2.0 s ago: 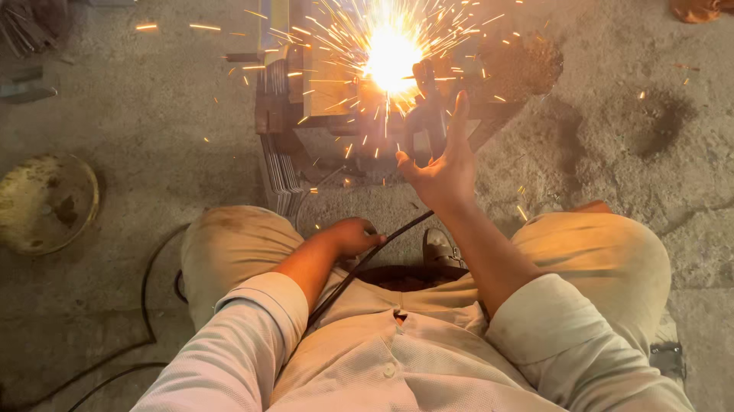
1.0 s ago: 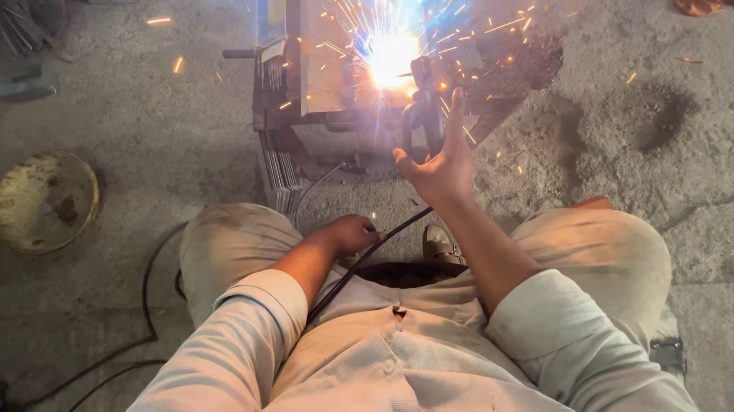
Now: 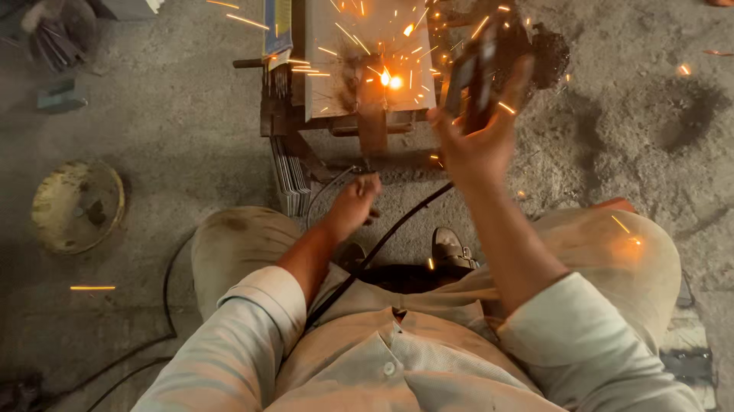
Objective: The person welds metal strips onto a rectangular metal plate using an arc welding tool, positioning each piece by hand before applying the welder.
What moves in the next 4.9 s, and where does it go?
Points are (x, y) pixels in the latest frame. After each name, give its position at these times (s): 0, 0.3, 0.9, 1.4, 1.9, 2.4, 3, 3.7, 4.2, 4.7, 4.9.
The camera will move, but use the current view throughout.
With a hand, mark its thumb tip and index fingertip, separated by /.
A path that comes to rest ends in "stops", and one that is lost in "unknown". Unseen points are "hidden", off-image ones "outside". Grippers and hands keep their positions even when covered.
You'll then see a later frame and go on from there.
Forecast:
black welding electrode holder with cable: (476, 78) (545, 66) (554, 72) (486, 72) (451, 80) (444, 88) (446, 91) (444, 89) (438, 94) (427, 95) (426, 96)
gray metal plate with welded strip: (369, 55) (369, 55) (386, 71) (377, 77) (384, 73) (407, 77) stops
left hand: (373, 181)/(379, 187) (357, 153)/(384, 158) (325, 162)/(353, 177) (288, 143)/(308, 160) (288, 124)/(305, 149) (245, 186)/(228, 185) (248, 211)/(231, 206) (244, 209)/(230, 208) stops
right hand: (436, 113)/(535, 62) (514, 96)/(606, 63) (523, 90)/(601, 53) (466, 107)/(531, 64) (426, 114)/(495, 67) (420, 132)/(476, 73) (422, 123)/(477, 69) (422, 128)/(475, 74) (419, 133)/(467, 77) (408, 139)/(446, 77) (409, 140)/(446, 80)

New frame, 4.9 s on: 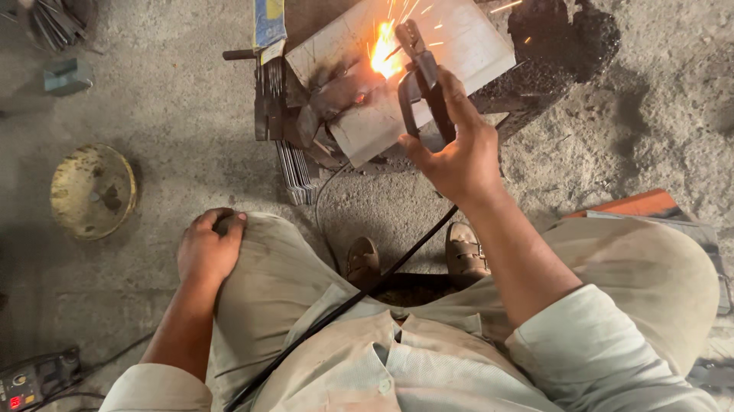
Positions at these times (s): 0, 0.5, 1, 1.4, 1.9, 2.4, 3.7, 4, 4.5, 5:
black welding electrode holder with cable: (425, 86) (441, 80) (438, 80) (433, 80) (432, 82) (432, 82) (521, 79) (662, 170) (729, 382) outside
gray metal plate with welded strip: (399, 71) (399, 71) (399, 71) (399, 71) (399, 71) (399, 71) (399, 71) (399, 71) (374, 81) (343, 68)
left hand: (240, 218)/(227, 214) (241, 216)/(231, 212) (241, 216)/(230, 214) (239, 215)/(228, 212) (239, 216)/(228, 212) (238, 215)/(229, 212) (243, 211)/(230, 207) (250, 199)/(238, 192) (285, 141)/(303, 146) (265, 89)/(286, 83)
right hand: (408, 139)/(448, 65) (415, 126)/(472, 58) (417, 128)/(470, 62) (408, 128)/(459, 54) (407, 128)/(456, 57) (410, 131)/(456, 61) (527, 60)/(556, 31) (724, 137)/(717, 105) outside/(707, 310) outside

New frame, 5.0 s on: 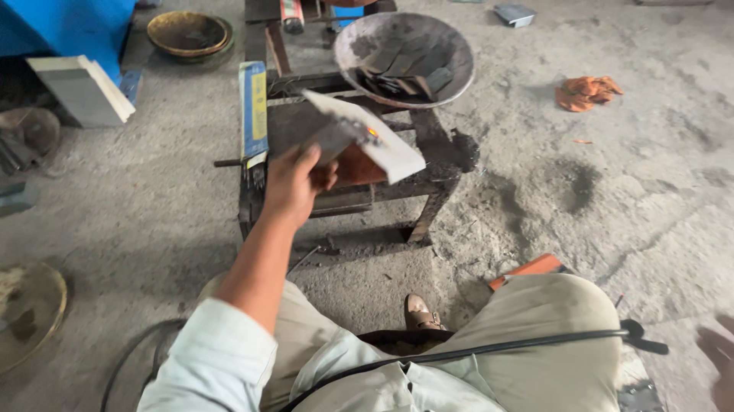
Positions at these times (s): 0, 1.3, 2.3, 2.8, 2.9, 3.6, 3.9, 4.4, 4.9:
gray metal plate with welded strip: (361, 137) (528, 152) (633, 351) (582, 356) (582, 356) hidden hidden hidden hidden
plain light gray metal plate: hidden hidden hidden hidden hidden hidden (242, 277) (244, 273) (222, 272)
left hand: (314, 149)/(323, 148) (482, 96)/(495, 127) (326, 245)/(319, 250) unknown
right hand: (722, 341)/(720, 307) (718, 298)/outside (620, 372)/(613, 365) (592, 361)/(587, 355) (643, 358)/(640, 354) (524, 241)/(526, 236) (477, 308)/(471, 296) (478, 318)/(477, 306) (485, 315)/(481, 302)

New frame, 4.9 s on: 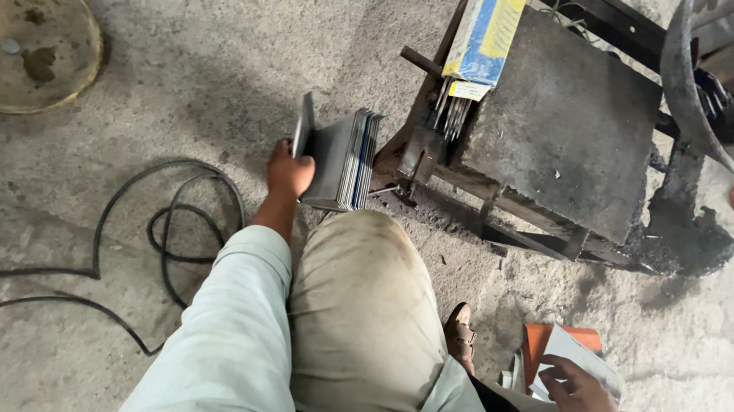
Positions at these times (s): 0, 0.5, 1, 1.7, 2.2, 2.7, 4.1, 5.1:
plain light gray metal plate: (303, 132) (286, 150) (480, 15) (635, 161) (635, 154) (633, 146) (598, 140) (598, 140)
rusty flat metal strip: hidden hidden hidden hidden hidden hidden outside (574, 216)
left hand: (305, 159)/(292, 141) (269, 164)/(263, 164) (355, 108)/(339, 92) (544, 198)/(583, 189) (539, 202)/(582, 186) (542, 202)/(578, 178) outside (543, 246)/(539, 240)
right hand: (540, 375)/(541, 357) (547, 370)/(546, 352) (553, 385)/(551, 358) (563, 383)/(560, 354) (566, 378)/(564, 347) (562, 373)/(560, 343) outside/(571, 369) (548, 396)/(547, 358)

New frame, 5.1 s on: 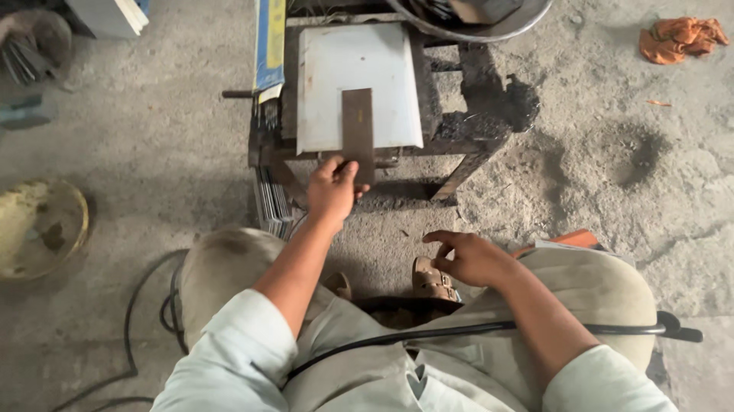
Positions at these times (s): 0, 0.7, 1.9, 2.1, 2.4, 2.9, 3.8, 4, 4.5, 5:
black welding electrode holder with cable: (679, 330) (679, 330) (679, 330) (679, 330) (679, 330) (679, 330) (679, 330) (675, 317) (683, 289) (617, 213)
plain light gray metal plate: (358, 88) (358, 88) (347, 103) stops
right hand: (435, 264)/(426, 240) (434, 266)/(426, 243) (416, 141)/(439, 127) (415, 141)/(443, 123) (415, 141)/(444, 123) (419, 142)/(446, 125) (643, 216)/(659, 217) (682, 289)/(711, 290) (680, 283)/(692, 286) unknown

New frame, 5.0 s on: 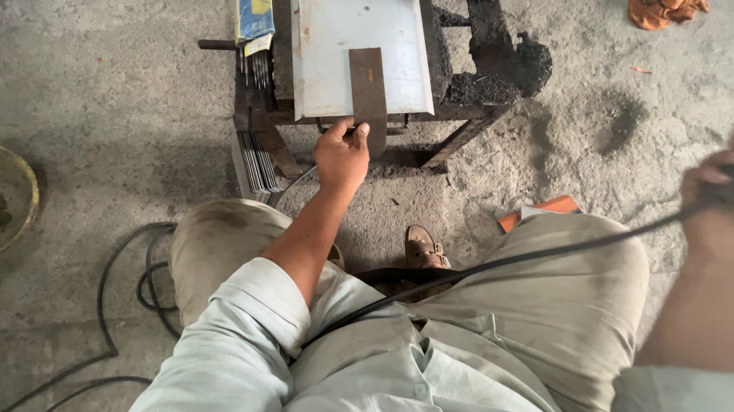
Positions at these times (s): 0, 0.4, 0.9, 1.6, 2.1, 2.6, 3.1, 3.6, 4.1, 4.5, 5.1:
black welding electrode holder with cable: (639, 204) (591, 87) (493, 91) (510, 93) (487, 79) (430, 99) (425, 105) (451, 95) (444, 96) (443, 95) (439, 93)

